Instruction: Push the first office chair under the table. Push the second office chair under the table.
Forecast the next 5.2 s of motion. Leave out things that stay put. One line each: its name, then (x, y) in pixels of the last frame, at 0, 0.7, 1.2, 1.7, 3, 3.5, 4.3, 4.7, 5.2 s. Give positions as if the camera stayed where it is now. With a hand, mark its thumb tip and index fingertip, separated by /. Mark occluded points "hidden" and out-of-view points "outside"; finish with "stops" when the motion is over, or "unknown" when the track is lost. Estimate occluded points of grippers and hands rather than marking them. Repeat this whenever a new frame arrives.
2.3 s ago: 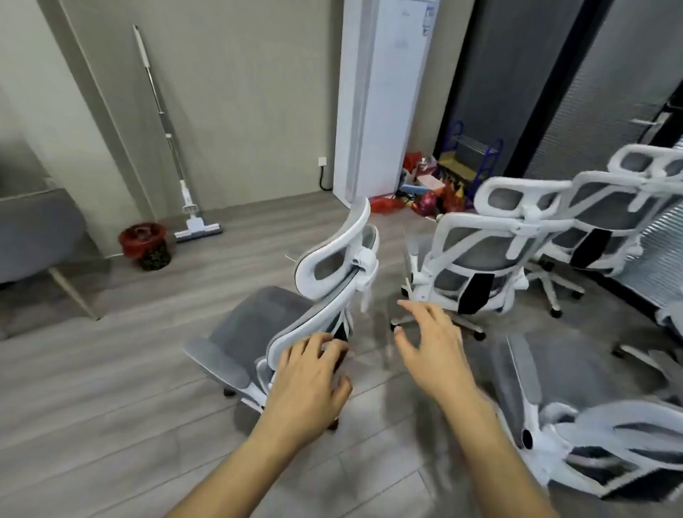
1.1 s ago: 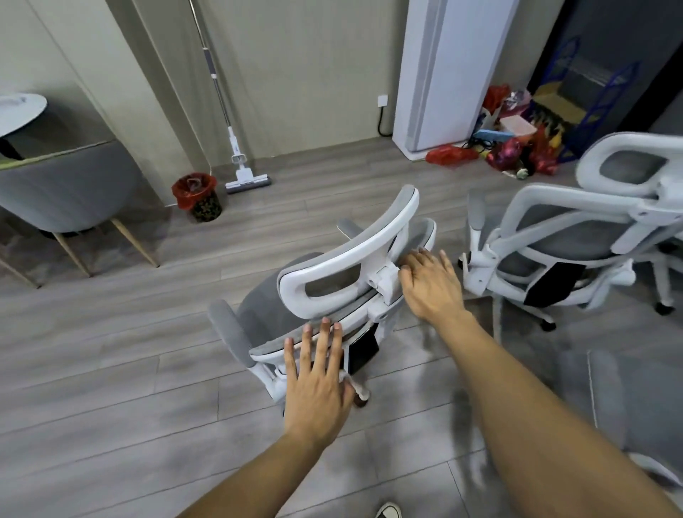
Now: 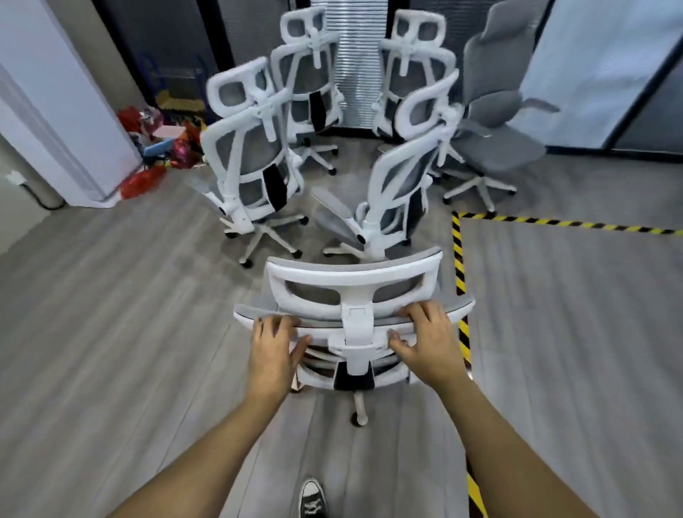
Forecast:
white office chair with grey mesh: (354, 331) outside outside hidden hidden outside stops
left hand: (313, 339)/(303, 327) outside outside unknown
right hand: (400, 335)/(410, 320) outside outside unknown

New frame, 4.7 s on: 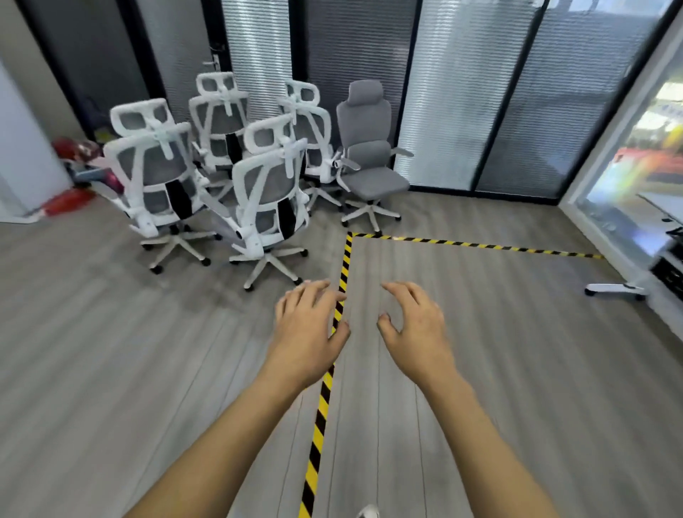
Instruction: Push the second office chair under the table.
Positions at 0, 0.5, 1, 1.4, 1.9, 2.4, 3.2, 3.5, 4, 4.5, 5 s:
white office chair with grey mesh: (265, 203) (265, 203) (265, 203) (265, 203) (279, 180) (281, 181) (312, 195) (350, 206) (445, 235) (557, 266) outside
left hand: (346, 320)/(344, 300) (324, 202)/(323, 195) (303, 153)/(302, 149) (294, 144)/(290, 138) (282, 151)/(273, 147) (277, 157)/(269, 154) (291, 178)/(289, 171) (333, 189)/(333, 183) (429, 211)/(428, 209) (548, 243)/(547, 238) (682, 289)/outside
right hand: (384, 313)/(385, 285) (347, 194)/(346, 181) (323, 146)/(320, 137) (310, 138)/(308, 132) (298, 138)/(297, 138) (300, 142)/(301, 145) (321, 175)/(331, 173) (362, 193)/(373, 194) (456, 231)/(469, 236) (587, 275)/(599, 281) outside

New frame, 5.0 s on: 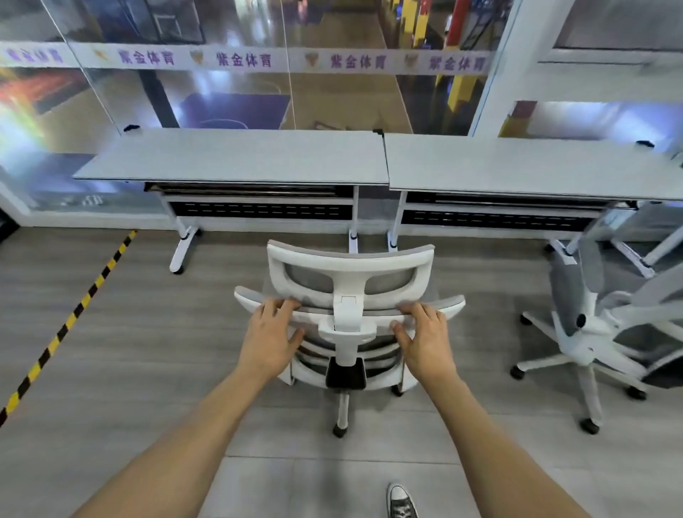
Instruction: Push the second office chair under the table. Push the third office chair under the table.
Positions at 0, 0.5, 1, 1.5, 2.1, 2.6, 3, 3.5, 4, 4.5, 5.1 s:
white office chair with grey mesh: (347, 329) (394, 295) (412, 283) (395, 297) stops
left hand: (300, 333)/(298, 308) (406, 278)/(393, 254) (396, 296)/(390, 268) (186, 389)/(172, 369) unknown
right hand: (395, 323)/(399, 310) (482, 253)/(473, 245) (453, 252)/(449, 235) (234, 336)/(214, 319) outside unknown

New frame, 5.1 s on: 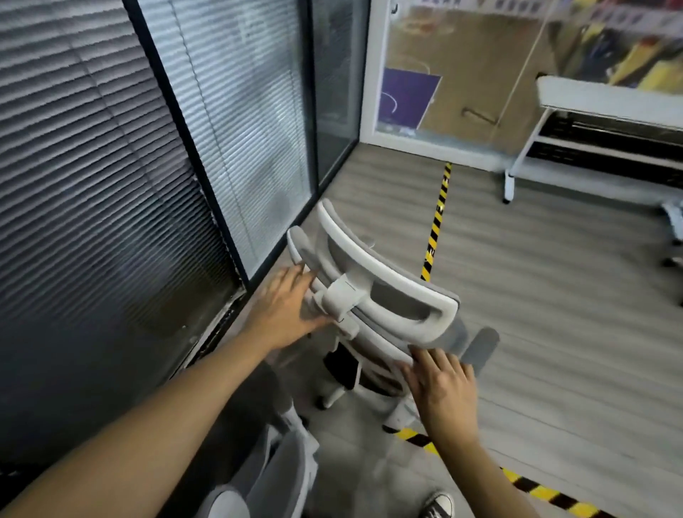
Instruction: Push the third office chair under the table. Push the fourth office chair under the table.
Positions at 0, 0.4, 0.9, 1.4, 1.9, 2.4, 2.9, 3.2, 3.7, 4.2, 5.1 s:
white office chair with grey mesh: (374, 320) (427, 344) (516, 342) (600, 320) (656, 265) (653, 221) (660, 187) (660, 180) (651, 183) stops
left hand: (335, 320)/(318, 276) (441, 346)/(418, 313) (604, 335)/(567, 300) outside outside outside outside outside outside outside outside
right hand: (411, 363)/(420, 355) (525, 369)/(551, 360) outside outside outside outside outside outside outside outside outside

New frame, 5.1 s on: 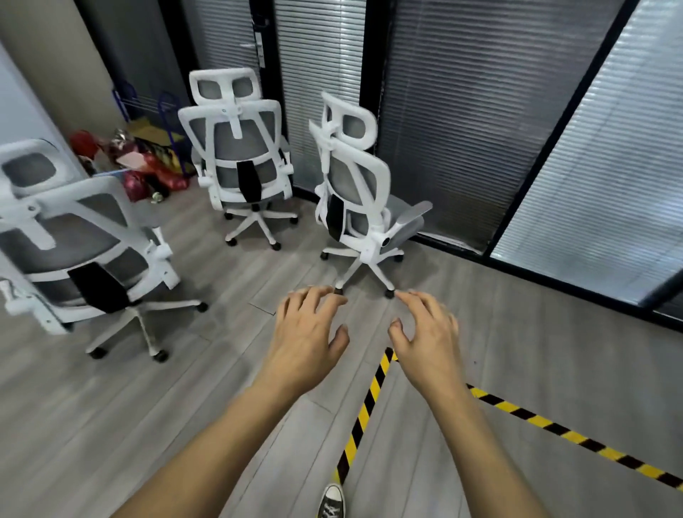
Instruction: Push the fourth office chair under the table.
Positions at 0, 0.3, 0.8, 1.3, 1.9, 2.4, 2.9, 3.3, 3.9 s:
white office chair with grey mesh: (357, 192) (357, 192) (357, 192) (349, 185) (342, 190) (336, 216) (313, 280) (258, 401) outside
left hand: (344, 327)/(343, 303) (310, 216)/(311, 205) (288, 137)/(291, 129) (313, 128)/(317, 124) (307, 133)/(310, 131) (308, 158)/(314, 155) (304, 213)/(316, 216) (261, 333)/(273, 332) outside
right hand: (397, 320)/(398, 293) (348, 220)/(349, 202) (322, 146)/(327, 138) (342, 144)/(352, 145) (322, 146)/(334, 151) (303, 175)/(311, 183) (258, 238)/(256, 260) (173, 373)/(157, 413) outside

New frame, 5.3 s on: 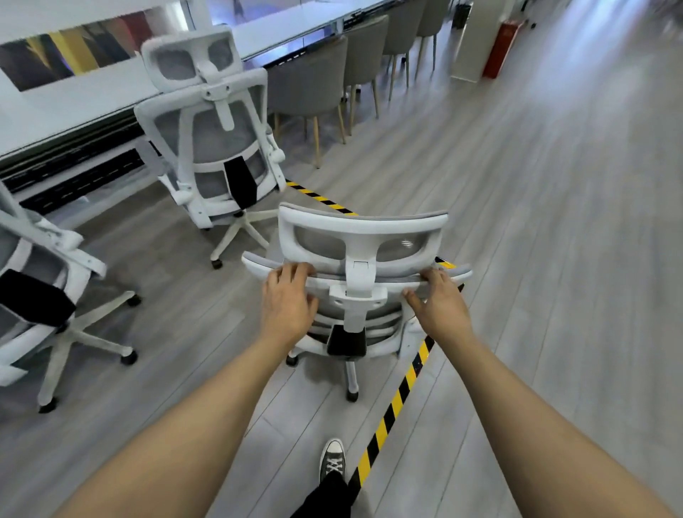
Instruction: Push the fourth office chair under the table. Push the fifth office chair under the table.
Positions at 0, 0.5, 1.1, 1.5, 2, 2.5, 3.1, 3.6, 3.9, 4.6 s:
white office chair with grey mesh: (354, 294) (379, 252) (439, 271) (439, 271) hidden hidden hidden hidden hidden hidden
left hand: (311, 298)/(311, 274) (338, 263)/(331, 243) (320, 436)/(283, 418) unknown
right hand: (404, 286)/(418, 273) (423, 260)/(428, 240) (337, 376)/(309, 343) outside unknown

